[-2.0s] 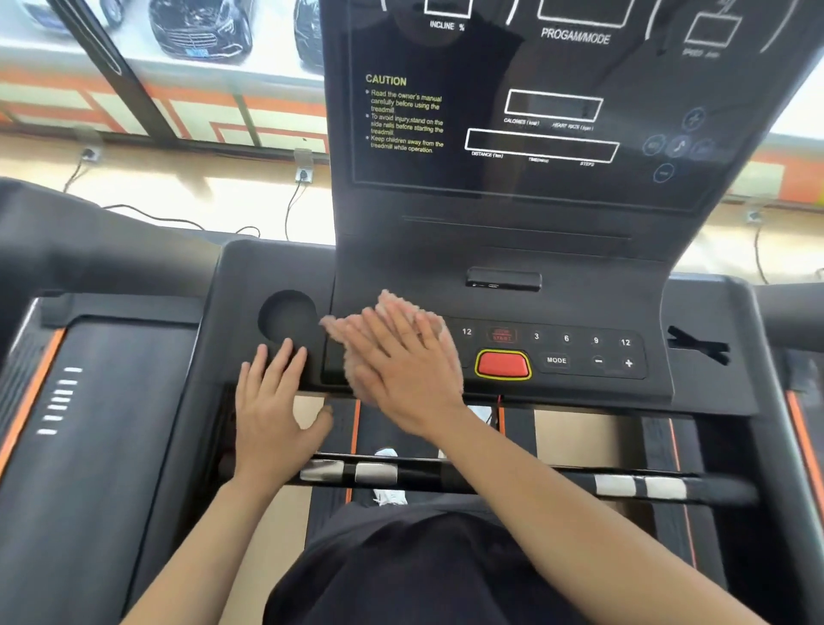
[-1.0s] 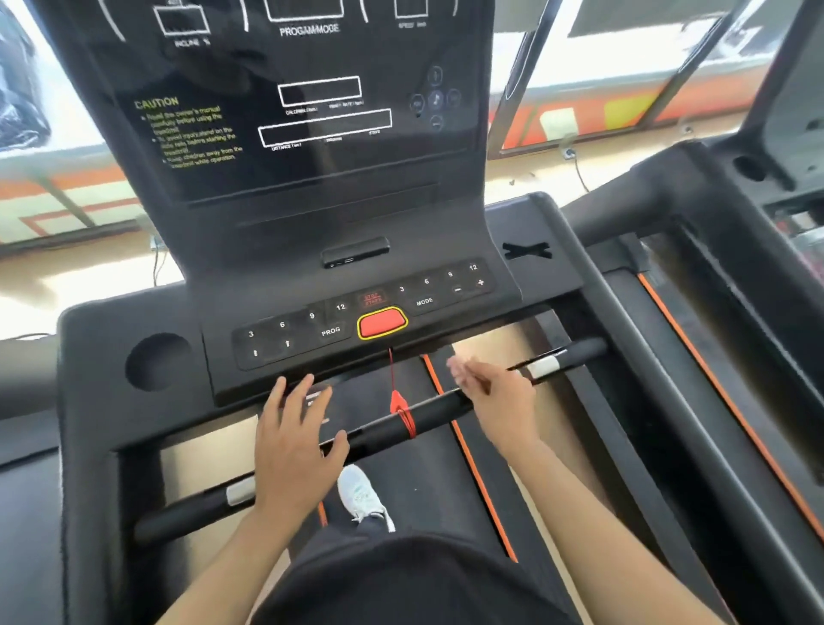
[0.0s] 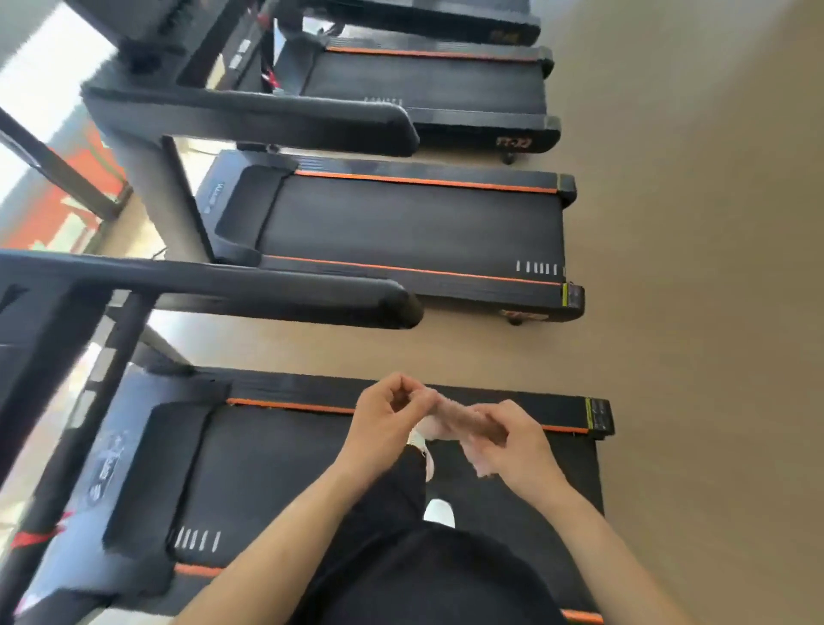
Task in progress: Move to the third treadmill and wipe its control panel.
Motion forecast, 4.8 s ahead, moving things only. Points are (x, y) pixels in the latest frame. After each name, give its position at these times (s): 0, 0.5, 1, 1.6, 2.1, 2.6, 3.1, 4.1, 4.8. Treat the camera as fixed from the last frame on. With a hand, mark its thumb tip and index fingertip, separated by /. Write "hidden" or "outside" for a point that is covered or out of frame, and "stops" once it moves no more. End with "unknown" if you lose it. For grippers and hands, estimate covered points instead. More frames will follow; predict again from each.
small pink towel: (461, 425) (514, 288) (502, 182) (480, 40) (374, 26) outside outside outside outside
left hand: (430, 397)/(429, 405) (497, 257)/(492, 262) (479, 172)/(475, 179) (461, 35)/(459, 42) (361, 45)/(362, 40) outside outside outside (106, 3)/(90, 4)
right hand: (470, 437)/(465, 419) (541, 316)/(550, 309) (534, 192)/(554, 187) (498, 39)/(498, 37) (371, 11)/(369, 7) outside outside outside outside

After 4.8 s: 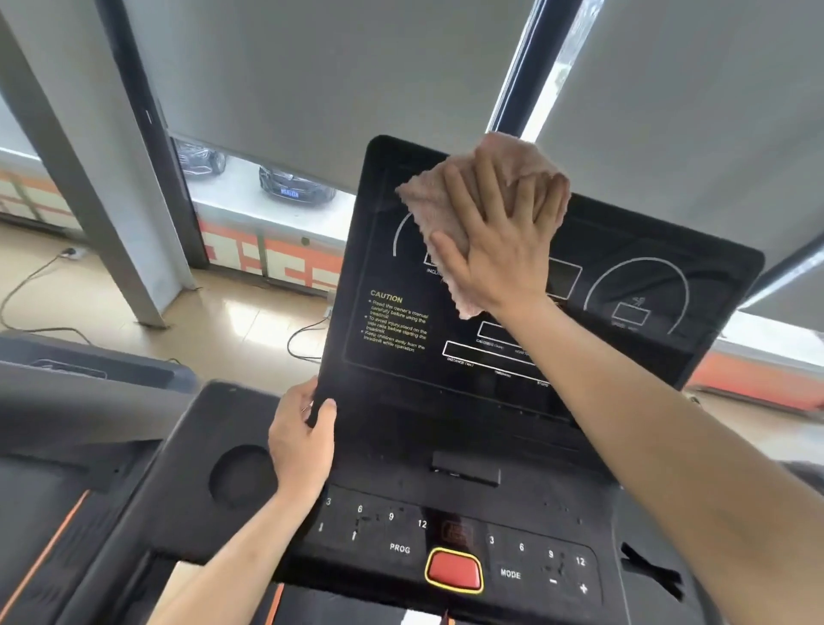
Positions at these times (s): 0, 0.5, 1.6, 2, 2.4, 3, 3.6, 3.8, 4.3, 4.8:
small pink towel: (479, 213) (451, 356) (539, 332) (519, 378) (638, 270) (579, 388) (675, 343) (710, 297) (616, 445) (604, 479)
left hand: (328, 403)/(321, 381) (345, 405)/(323, 383) (427, 461)/(425, 415) (423, 461)/(423, 415) (424, 468)/(421, 416) (423, 469)/(420, 415) (429, 474)/(419, 414) (431, 477)/(418, 415) (446, 479)/(442, 420) (439, 472)/(445, 418)
right hand: (435, 230)/(458, 166) (417, 387)/(422, 327) (498, 340)/(522, 290) (481, 404)/(496, 347) (593, 265)/(645, 224) (539, 376)/(590, 349) (672, 326)/(724, 313) (723, 276)/(771, 249) (609, 436)/(653, 408) (548, 470)/(601, 443)

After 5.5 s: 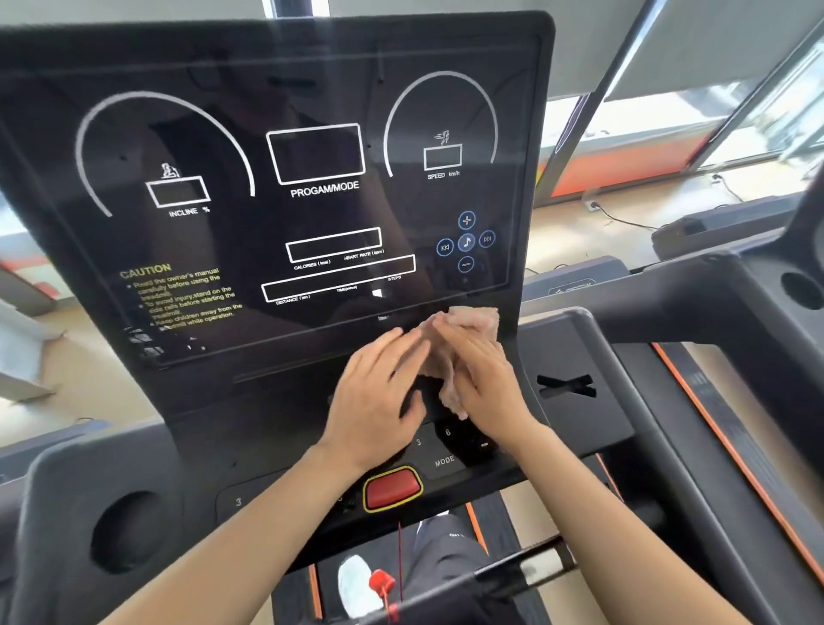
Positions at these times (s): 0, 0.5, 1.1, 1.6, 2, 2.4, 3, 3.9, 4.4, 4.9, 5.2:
small pink towel: (458, 350) (481, 336) (482, 339) (402, 349) (314, 376) (221, 430) (320, 437) (518, 391) (506, 404) (525, 437) (524, 431)
left hand: (412, 389)/(419, 341) (471, 373)/(482, 323) (462, 359)/(496, 336) (381, 391)/(404, 356) (312, 422)/(322, 380) (229, 471)/(238, 428) (366, 476)/(347, 418) (527, 439)/(545, 406) (451, 480)/(419, 417) (444, 483)/(411, 418) (440, 486)/(412, 418)
right hand: (465, 367)/(436, 321) (504, 357)/(515, 303) (516, 372)/(523, 318) (480, 374)/(498, 330) (458, 387)/(478, 345) (464, 393)/(482, 347) (478, 411)/(484, 365) (566, 456)/(567, 418) (502, 436)/(495, 389) (521, 477)/(525, 419) (493, 455)/(523, 409)

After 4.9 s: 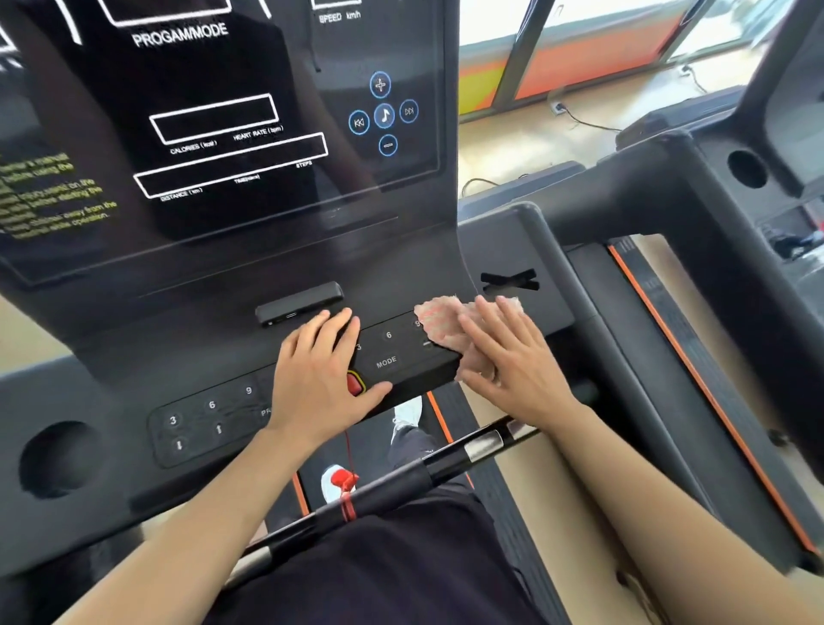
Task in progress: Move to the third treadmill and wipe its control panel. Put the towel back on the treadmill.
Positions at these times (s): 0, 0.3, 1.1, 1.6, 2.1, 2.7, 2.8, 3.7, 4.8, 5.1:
small pink towel: (466, 332) (465, 326) (365, 373) (280, 410) (200, 442) (229, 441) (250, 432) (361, 482) outside outside
left hand: (385, 382)/(350, 325) (381, 385)/(350, 324) (212, 485)/(110, 464) (208, 484)/(106, 464) (138, 546)/(83, 510) (120, 580)/(64, 542) (125, 578)/(65, 543) (383, 534)/(369, 503) outside outside
right hand: (462, 370)/(466, 315) (433, 351)/(465, 306) (328, 418)/(344, 354) (242, 477)/(250, 400) (165, 515)/(154, 431) (244, 458)/(194, 444) (266, 451)/(217, 432) (369, 482)/(359, 469) outside outside

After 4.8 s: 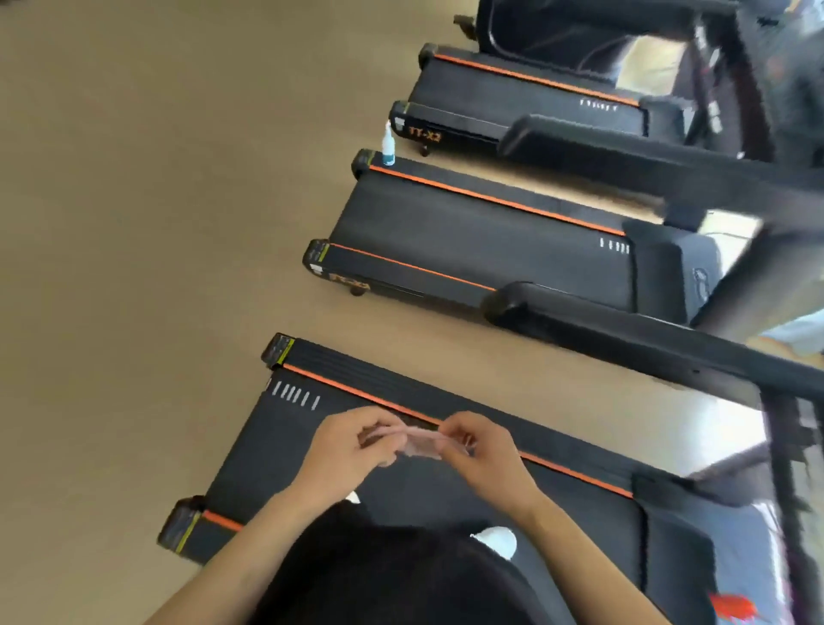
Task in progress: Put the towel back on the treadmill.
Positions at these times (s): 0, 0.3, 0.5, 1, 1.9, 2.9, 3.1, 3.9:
small pink towel: (420, 442) (235, 434) (161, 413) (33, 307) (145, 188) (294, 85) (310, 80) (386, 113)
left hand: (399, 442)/(406, 435) (211, 418)/(205, 418) (122, 399)/(113, 394) outside (135, 159)/(132, 167) (298, 76)/(296, 75) (319, 70)/(317, 68) (390, 109)/(389, 109)
right hand: (438, 443)/(436, 445) (282, 388)/(279, 392) (203, 352)/(195, 352) (75, 264)/(76, 261) (175, 191)/(179, 199) (303, 96)/(302, 96) (322, 87)/(321, 85) (386, 117)/(387, 117)

